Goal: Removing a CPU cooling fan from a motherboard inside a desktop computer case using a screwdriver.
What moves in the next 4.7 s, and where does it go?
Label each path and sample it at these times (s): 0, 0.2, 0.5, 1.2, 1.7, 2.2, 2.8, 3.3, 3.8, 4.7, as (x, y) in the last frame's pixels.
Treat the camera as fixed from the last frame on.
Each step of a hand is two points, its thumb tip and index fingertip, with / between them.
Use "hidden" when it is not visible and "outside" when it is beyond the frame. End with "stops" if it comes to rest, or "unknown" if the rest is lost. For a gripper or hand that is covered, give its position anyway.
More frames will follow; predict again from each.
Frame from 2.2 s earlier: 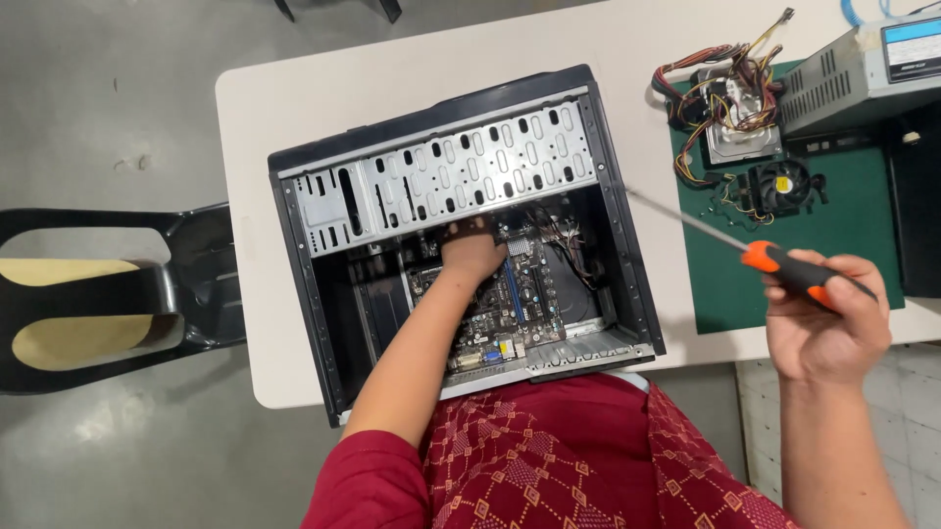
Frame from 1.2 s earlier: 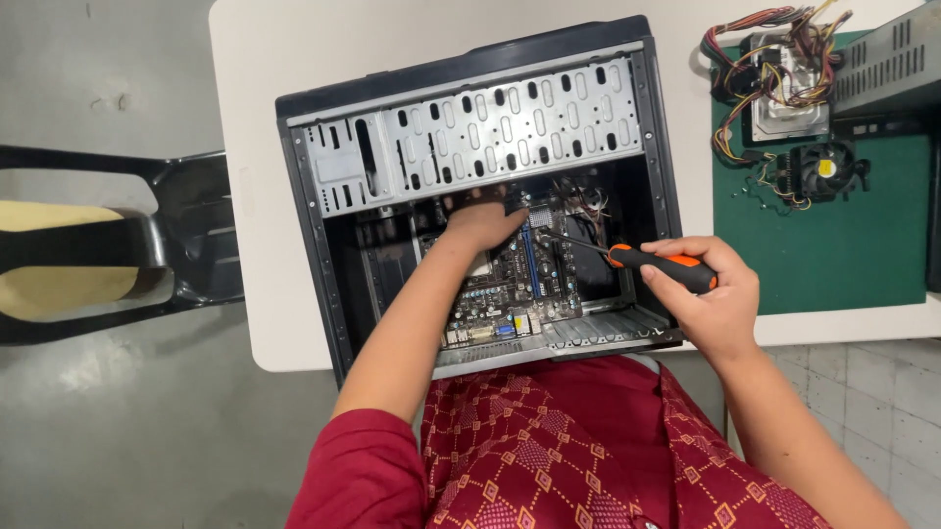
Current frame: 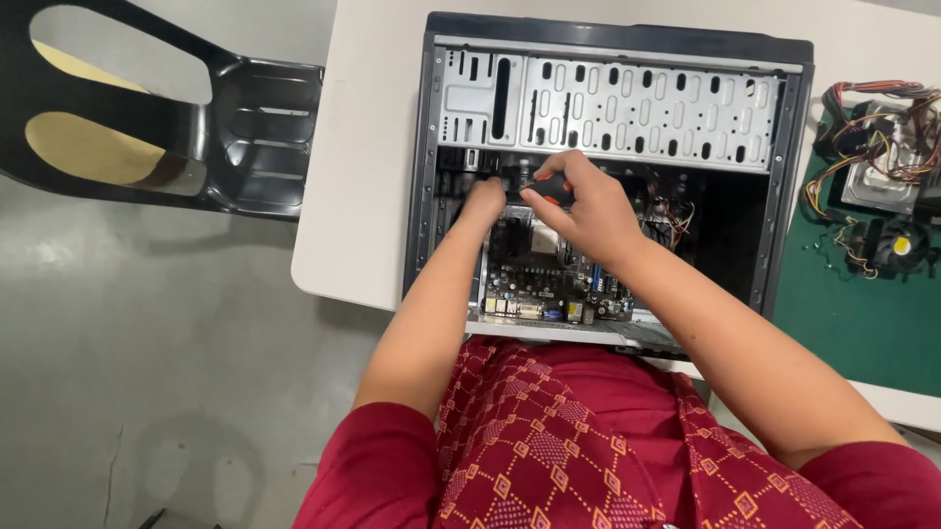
orange and black screwdriver: (541, 190) (547, 190) (526, 167) (519, 162) (518, 163) (520, 174) (520, 186) (513, 194) (516, 192) (521, 184)
left hand: (497, 190)/(498, 196) (507, 207)/(511, 203) (498, 203)/(504, 211) (494, 196)/(494, 210) (496, 195)/(493, 209) (514, 200)/(519, 194) (515, 203)/(523, 198) (521, 199)/(518, 183) stops
right hand: (532, 192)/(546, 173) (531, 191)/(548, 171) (507, 178)/(521, 154) (495, 174)/(513, 153) (495, 176)/(512, 153) (503, 188)/(507, 166) (522, 205)/(517, 206) (529, 209)/(510, 211) (521, 210)/(509, 180) (517, 208)/(519, 179)

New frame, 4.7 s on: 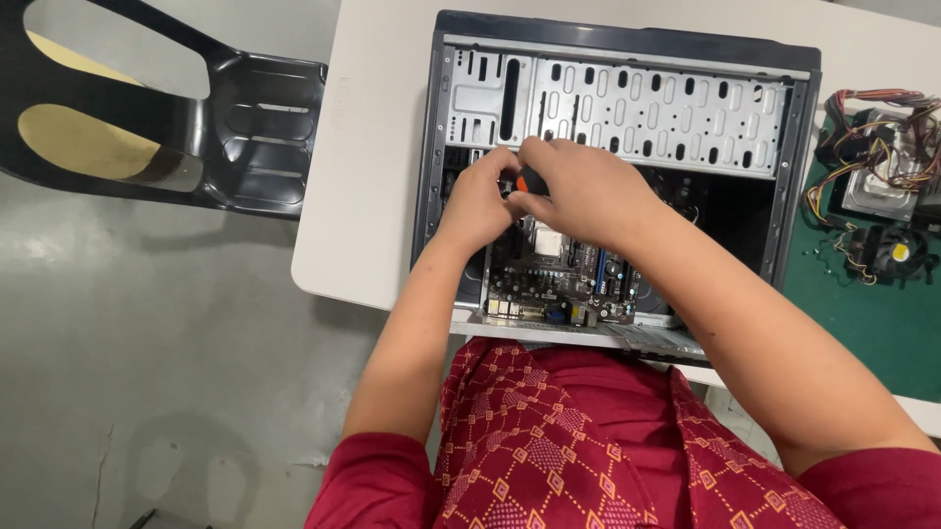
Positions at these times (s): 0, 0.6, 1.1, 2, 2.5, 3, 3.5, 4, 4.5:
left hand: (527, 202)/(528, 180) (532, 201)/(529, 180) (526, 202)/(527, 190) (529, 198)/(525, 177) (535, 198)/(537, 175) (527, 199)/(525, 177) (532, 199)/(525, 170) (531, 191)/(525, 173) (546, 194)/(536, 168)
right hand: (523, 206)/(525, 177) (532, 201)/(529, 174) (542, 197)/(518, 177) (529, 197)/(526, 173) (536, 200)/(534, 173) (520, 197)/(517, 160) (529, 191)/(526, 159) (530, 195)/(521, 159) (535, 193)/(528, 158)

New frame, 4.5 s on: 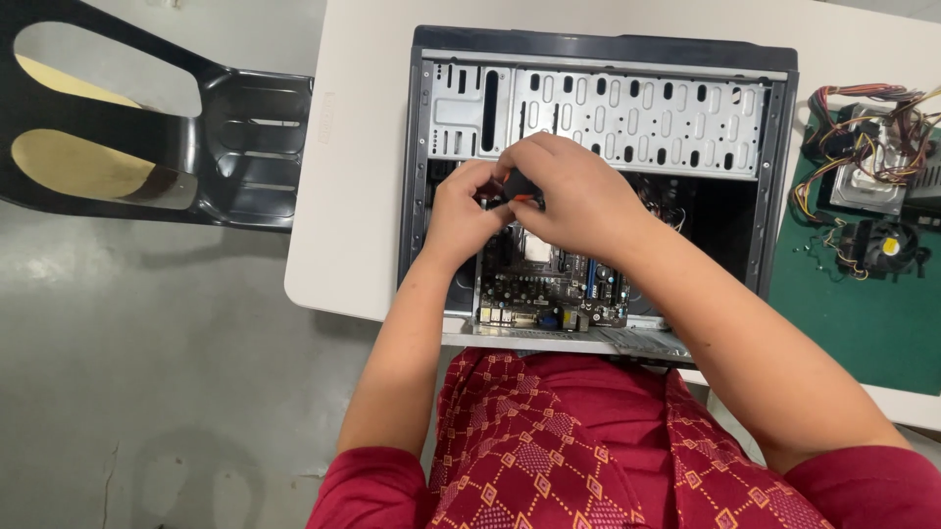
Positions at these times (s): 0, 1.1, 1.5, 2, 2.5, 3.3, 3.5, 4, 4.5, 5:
orange and black screwdriver: (516, 187) (780, 239) outside outside outside (785, 248) (755, 257) (762, 253) (756, 256) (744, 258)
left hand: (529, 205)/(519, 179) (590, 224)/(603, 218) (817, 289)/(797, 282) (809, 234)/(804, 247) (896, 285)/(851, 289) (554, 208)/(505, 203) (533, 192)/(494, 193) (507, 182)/(485, 193) (503, 203)/(482, 202) (516, 238)/(476, 224)
right hand: (516, 206)/(508, 172) (814, 260)/(863, 225) outside outside outside (846, 272)/(806, 278) (825, 275)/(789, 279) (831, 276)/(794, 282) (827, 279)/(790, 282) (820, 279)/(783, 280)

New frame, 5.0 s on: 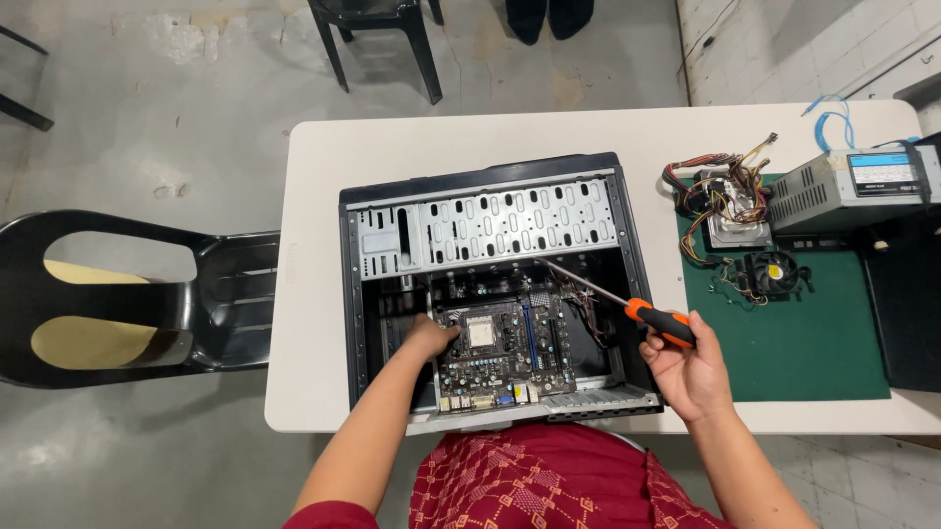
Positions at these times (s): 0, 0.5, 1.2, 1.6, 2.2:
left hand: (458, 330)/(425, 325) (468, 314)/(438, 314) (474, 290)/(450, 315) (469, 280)/(446, 305) (463, 278)/(444, 296)

